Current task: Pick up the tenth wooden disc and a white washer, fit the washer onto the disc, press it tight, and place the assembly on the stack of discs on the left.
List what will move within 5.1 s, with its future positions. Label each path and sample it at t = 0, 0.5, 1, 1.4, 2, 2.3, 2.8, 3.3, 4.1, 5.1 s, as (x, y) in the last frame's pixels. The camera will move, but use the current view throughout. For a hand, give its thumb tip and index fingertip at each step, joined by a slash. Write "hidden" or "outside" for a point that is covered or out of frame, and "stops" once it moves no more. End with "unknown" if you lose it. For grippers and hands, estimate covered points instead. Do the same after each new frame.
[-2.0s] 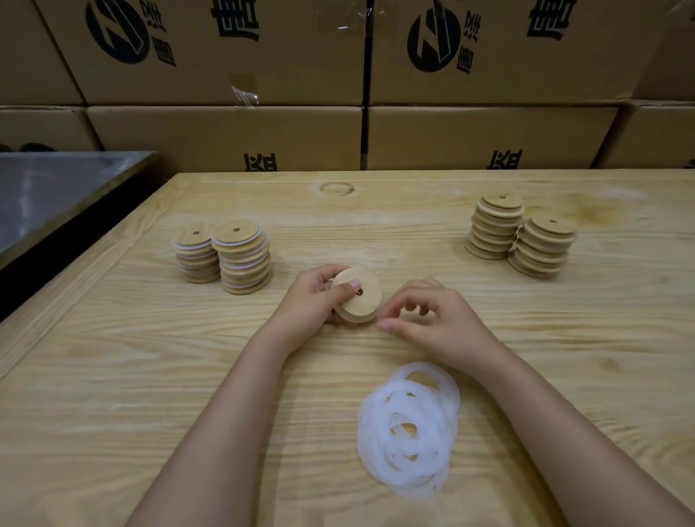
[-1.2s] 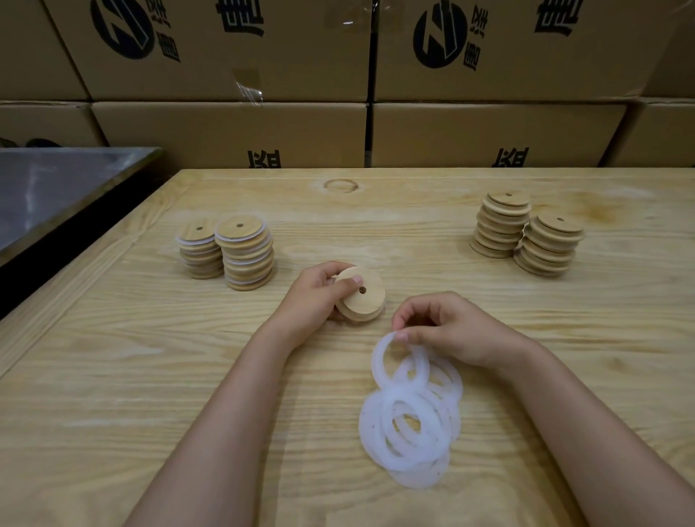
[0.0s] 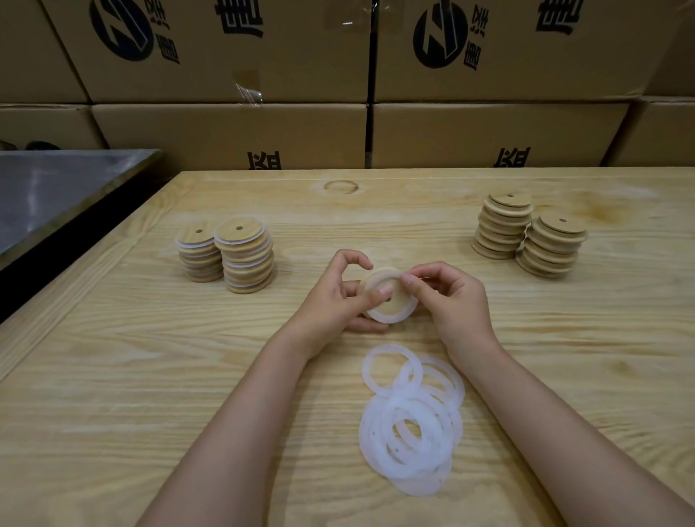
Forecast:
pale wooden disc: (388, 297) (387, 295) (385, 294) (379, 290) (376, 286) (375, 282) (372, 284) (368, 280) stops
translucent white washer: (390, 296) (387, 294) (385, 292) (379, 288) (376, 284) (375, 280) (372, 282) (368, 279) stops
left hand: (390, 288)/(372, 270) (376, 274)/(372, 278) (369, 277)/(365, 283) (361, 275)/(356, 273) (354, 273)/(354, 261) (357, 274)/(370, 262) (367, 270)/(377, 270) (360, 266)/(374, 268) (356, 261)/(368, 261) (361, 268)/(352, 257)
right hand: (400, 277)/(404, 278) (404, 274)/(406, 275) (405, 276)/(407, 277) (399, 286)/(402, 288) (398, 289)/(397, 295) (397, 286)/(398, 293) (391, 293)/(393, 295) (391, 293)/(392, 298) (379, 300)/(387, 307) (382, 297)/(388, 304)

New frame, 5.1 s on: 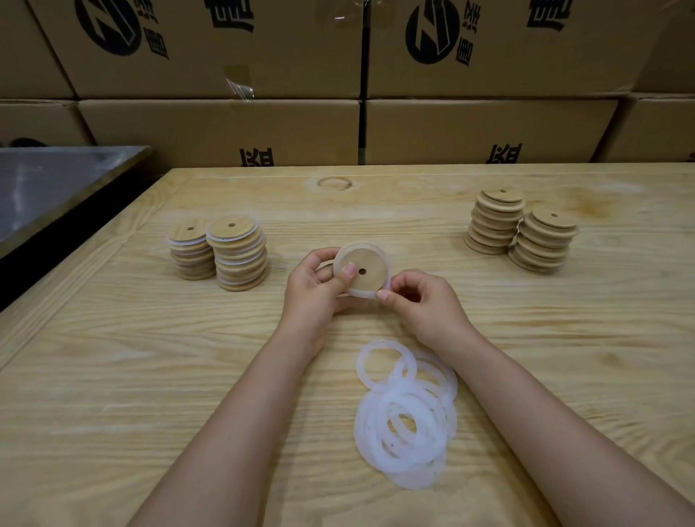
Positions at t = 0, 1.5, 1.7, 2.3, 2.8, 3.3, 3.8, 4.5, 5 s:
left hand: (355, 264)/(345, 253) (357, 268)/(357, 261) (356, 267)/(358, 261) (359, 267)/(351, 255) (352, 267)/(348, 254) (375, 280)/(365, 251) (373, 272)/(364, 241) (386, 284)/(360, 238) (349, 257)/(381, 262)
right hand: (376, 293)/(383, 299) (367, 293)/(376, 303) (372, 285)/(375, 297) (374, 288)/(376, 297) (368, 288)/(383, 279) (370, 289)/(375, 276) (382, 277)/(378, 275) (385, 279)/(384, 277) (397, 265)/(392, 257)

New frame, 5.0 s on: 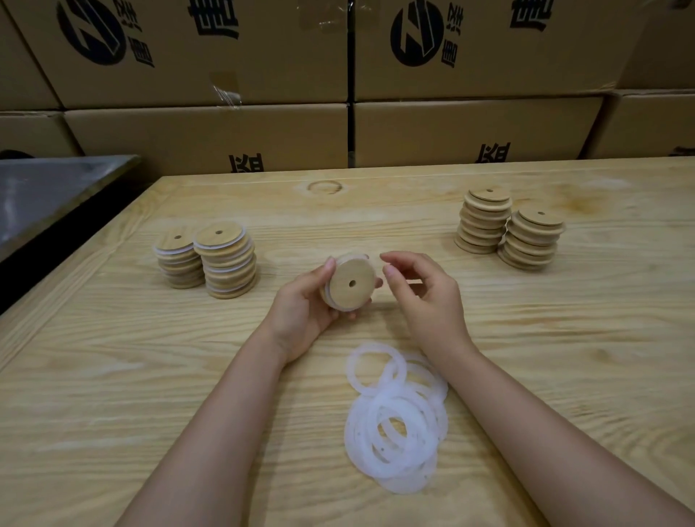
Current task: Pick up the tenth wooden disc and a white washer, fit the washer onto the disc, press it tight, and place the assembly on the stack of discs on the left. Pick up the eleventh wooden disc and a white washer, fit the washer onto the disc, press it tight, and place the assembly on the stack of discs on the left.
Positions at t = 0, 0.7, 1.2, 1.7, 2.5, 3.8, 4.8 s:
pale wooden disc: (350, 283) (353, 290) (352, 281) (196, 265) (196, 297) stops
translucent white washer: (349, 283) (353, 291) (352, 282) (196, 265) (196, 297) stops
left hand: (336, 261)/(369, 265) (351, 265)/(368, 279) (351, 281)/(355, 270) (172, 256)/(181, 237) (158, 292)/(160, 296) (329, 298)/(334, 298) (315, 298)/(326, 299)
right hand: (385, 268)/(379, 260) (377, 277)/(377, 284) (372, 280)/(374, 266) (381, 277)/(374, 272) (381, 281)/(371, 283) (381, 282)/(369, 284) (518, 223)/(545, 220)

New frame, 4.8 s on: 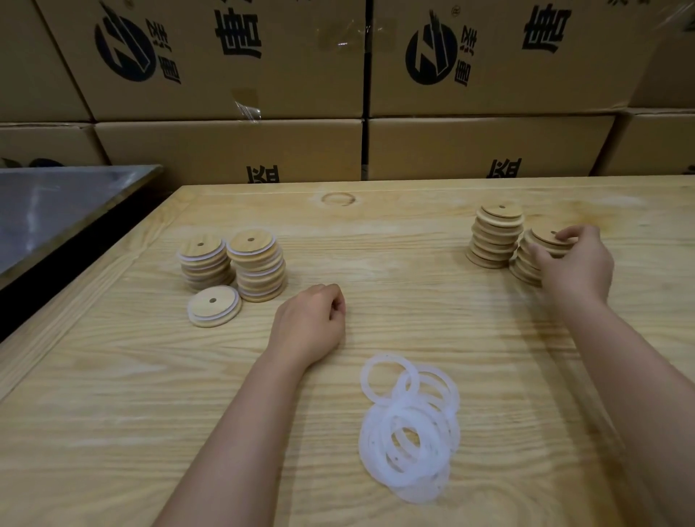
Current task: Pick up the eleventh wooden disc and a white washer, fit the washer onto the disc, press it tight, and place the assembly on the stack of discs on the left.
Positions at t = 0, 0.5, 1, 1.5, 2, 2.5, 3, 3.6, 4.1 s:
darker wooden disc: (552, 237) (562, 222) (371, 289) (369, 291) (370, 296) (381, 308) (383, 310) (382, 308) (378, 303)
translucent white washer: (389, 379) (389, 379) (389, 379) (389, 380) (373, 354) (383, 326) (385, 310) (382, 307) (378, 303)
left hand: (329, 308)/(340, 309) (332, 312)/(348, 314) (365, 286)/(377, 291) (364, 294)/(371, 284) (365, 300)/(374, 286) (375, 295)/(375, 286) (378, 293)/(375, 290) (366, 290)/(362, 295) (360, 290)/(355, 294)
right hand: (530, 239)/(557, 237) (538, 229)/(564, 229) (361, 313)/(378, 299) (368, 349)/(375, 343) (368, 330)/(373, 328) (385, 302)/(392, 300) (397, 289)/(401, 288) (401, 288)/(403, 290) (399, 290)/(402, 298)

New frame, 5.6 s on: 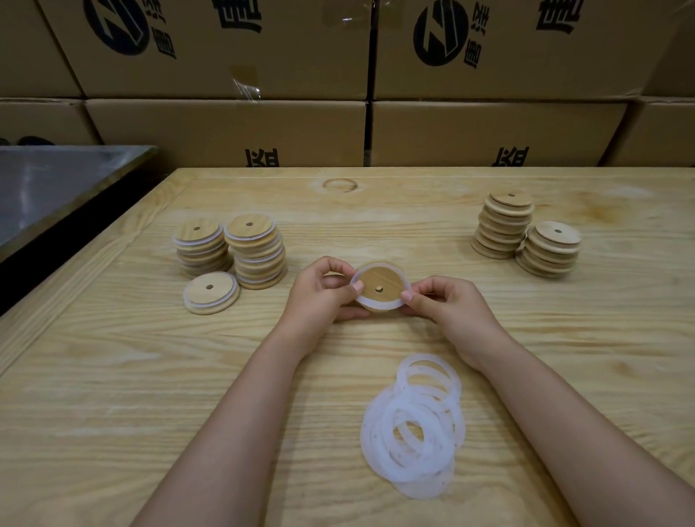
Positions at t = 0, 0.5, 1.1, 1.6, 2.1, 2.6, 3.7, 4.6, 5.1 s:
darker wooden disc: (379, 287) (375, 277) (372, 279) (370, 274) (368, 273) (373, 269) (370, 268) (371, 269) (371, 262)
translucent white washer: (380, 286) (375, 275) (372, 279) (370, 274) (368, 274) (373, 270) (370, 270) (371, 272) (371, 263)
left hand: (361, 286)/(355, 278) (358, 281)/(352, 272) (356, 275)/(351, 265) (356, 271)/(349, 262) (352, 271)/(352, 265) (357, 272)/(354, 265) (361, 272)/(366, 264) (364, 265)/(369, 265) (369, 263)/(372, 261)
right hand: (399, 294)/(402, 299) (393, 295)/(398, 298) (392, 296)/(398, 300) (386, 291)/(391, 298) (385, 296)/(388, 301) (385, 289)/(389, 290) (385, 287)/(386, 291) (381, 293)/(387, 300) (385, 282)/(391, 285)

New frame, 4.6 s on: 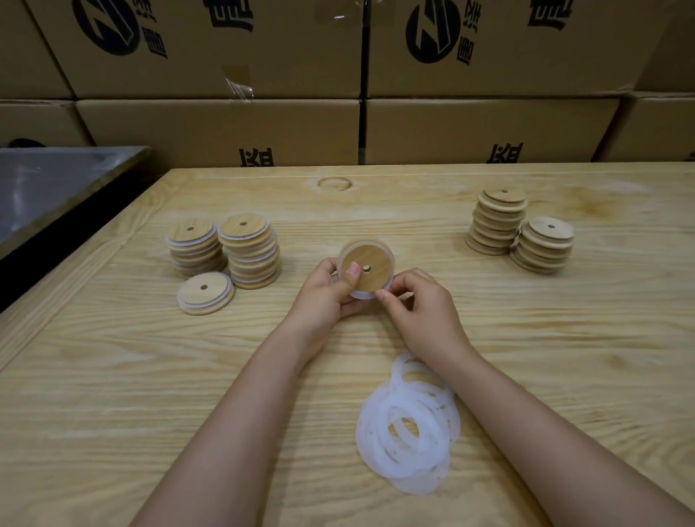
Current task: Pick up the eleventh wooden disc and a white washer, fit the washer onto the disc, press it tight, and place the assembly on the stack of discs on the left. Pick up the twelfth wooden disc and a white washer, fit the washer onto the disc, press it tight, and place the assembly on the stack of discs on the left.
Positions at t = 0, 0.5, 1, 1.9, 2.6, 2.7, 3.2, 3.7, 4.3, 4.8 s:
darker wooden disc: (366, 267) (366, 260) (366, 264) (375, 279) (184, 248) (149, 265) (198, 279) stops
translucent white washer: (366, 269) (366, 261) (366, 264) (375, 279) (184, 248) (149, 265) (200, 280) stops
left hand: (358, 263)/(363, 263) (363, 260)/(366, 259) (364, 262)/(362, 259) (366, 274)/(371, 248) (145, 260)/(143, 231) (114, 279)/(113, 253) (167, 278)/(170, 274) (210, 243)/(211, 235) (355, 291)/(358, 289) (353, 289)/(356, 289)
right hand: (376, 291)/(382, 298) (380, 279)/(385, 282) (384, 278)/(387, 283) (362, 294)/(383, 254) (401, 271)/(394, 271) (405, 272)/(395, 273) (405, 276)/(392, 277) (404, 278)/(391, 280) (432, 260)/(427, 256) (522, 253)/(568, 233)

